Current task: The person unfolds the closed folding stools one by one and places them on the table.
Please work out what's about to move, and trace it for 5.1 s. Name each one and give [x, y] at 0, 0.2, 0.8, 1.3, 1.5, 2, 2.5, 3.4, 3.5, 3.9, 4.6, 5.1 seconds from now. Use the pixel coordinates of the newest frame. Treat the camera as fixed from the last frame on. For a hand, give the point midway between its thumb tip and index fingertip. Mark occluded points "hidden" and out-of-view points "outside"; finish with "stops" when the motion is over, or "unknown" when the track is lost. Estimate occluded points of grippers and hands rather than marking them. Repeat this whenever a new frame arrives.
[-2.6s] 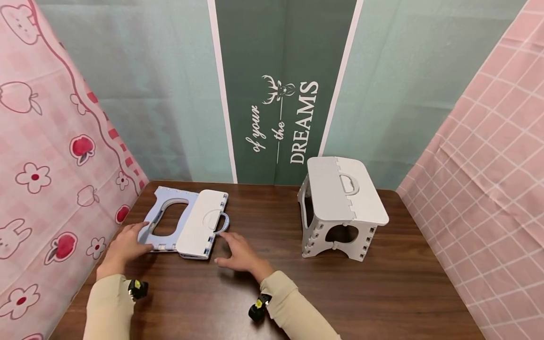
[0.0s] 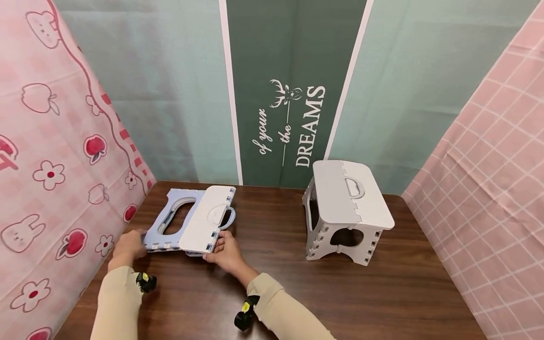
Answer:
blue and white folding stool: [191, 221] [193, 220] [200, 216] [204, 215] [206, 214] [207, 213] [211, 212] [217, 209] [217, 208] [222, 205] [225, 203] [227, 201]
left hand: [145, 243] [148, 242] [157, 243] [163, 245] [165, 245] [167, 244] [175, 245] [186, 248] [188, 249] [195, 250] [206, 252] [212, 253]
right hand: [212, 249] [215, 246] [222, 241] [223, 237] [224, 237] [223, 235] [224, 232] [232, 224] [232, 223] [232, 218] [229, 211] [230, 206]

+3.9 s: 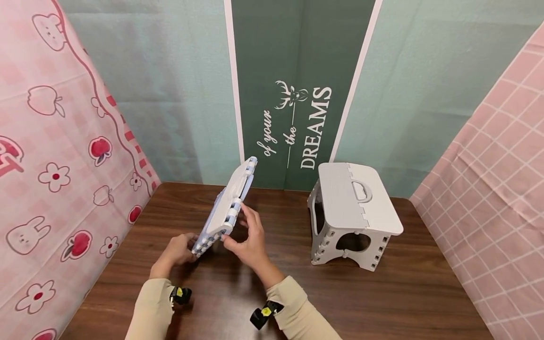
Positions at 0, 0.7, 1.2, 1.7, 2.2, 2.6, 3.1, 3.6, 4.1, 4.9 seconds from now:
left hand: [198, 253] [209, 255] [216, 256] [222, 255] [226, 256] [228, 255] [229, 255] [229, 250] [228, 239] [228, 240]
right hand: [236, 222] [233, 215] [234, 209] [233, 205] [230, 202] stops

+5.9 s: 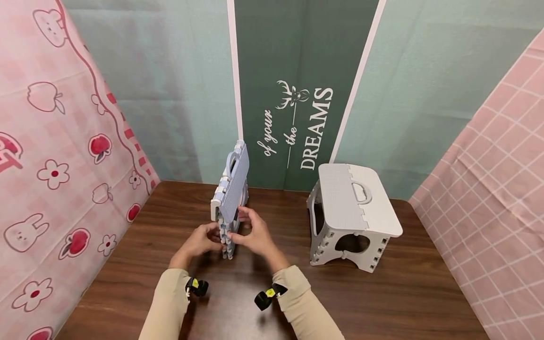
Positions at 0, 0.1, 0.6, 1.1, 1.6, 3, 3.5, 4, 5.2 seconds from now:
left hand: [229, 242] [229, 242] [229, 241] [228, 243] [227, 243] [216, 239] [213, 238] [212, 239] [209, 237]
right hand: [237, 223] [236, 224] [232, 232] [234, 234] [240, 235] [248, 235] [252, 235] [254, 235] [256, 232]

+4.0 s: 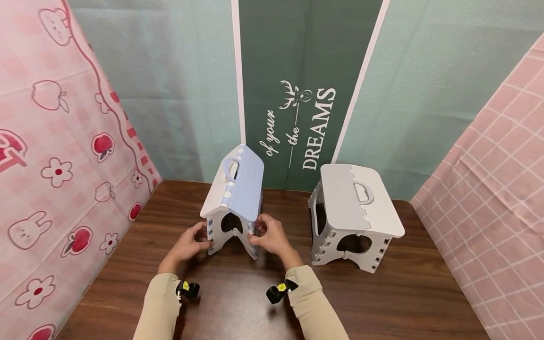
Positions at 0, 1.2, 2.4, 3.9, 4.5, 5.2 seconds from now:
left hand: [215, 238] [211, 236] [208, 228] [224, 204] [225, 204] unknown
right hand: [256, 234] [258, 232] [261, 219] [241, 203] [240, 203] unknown

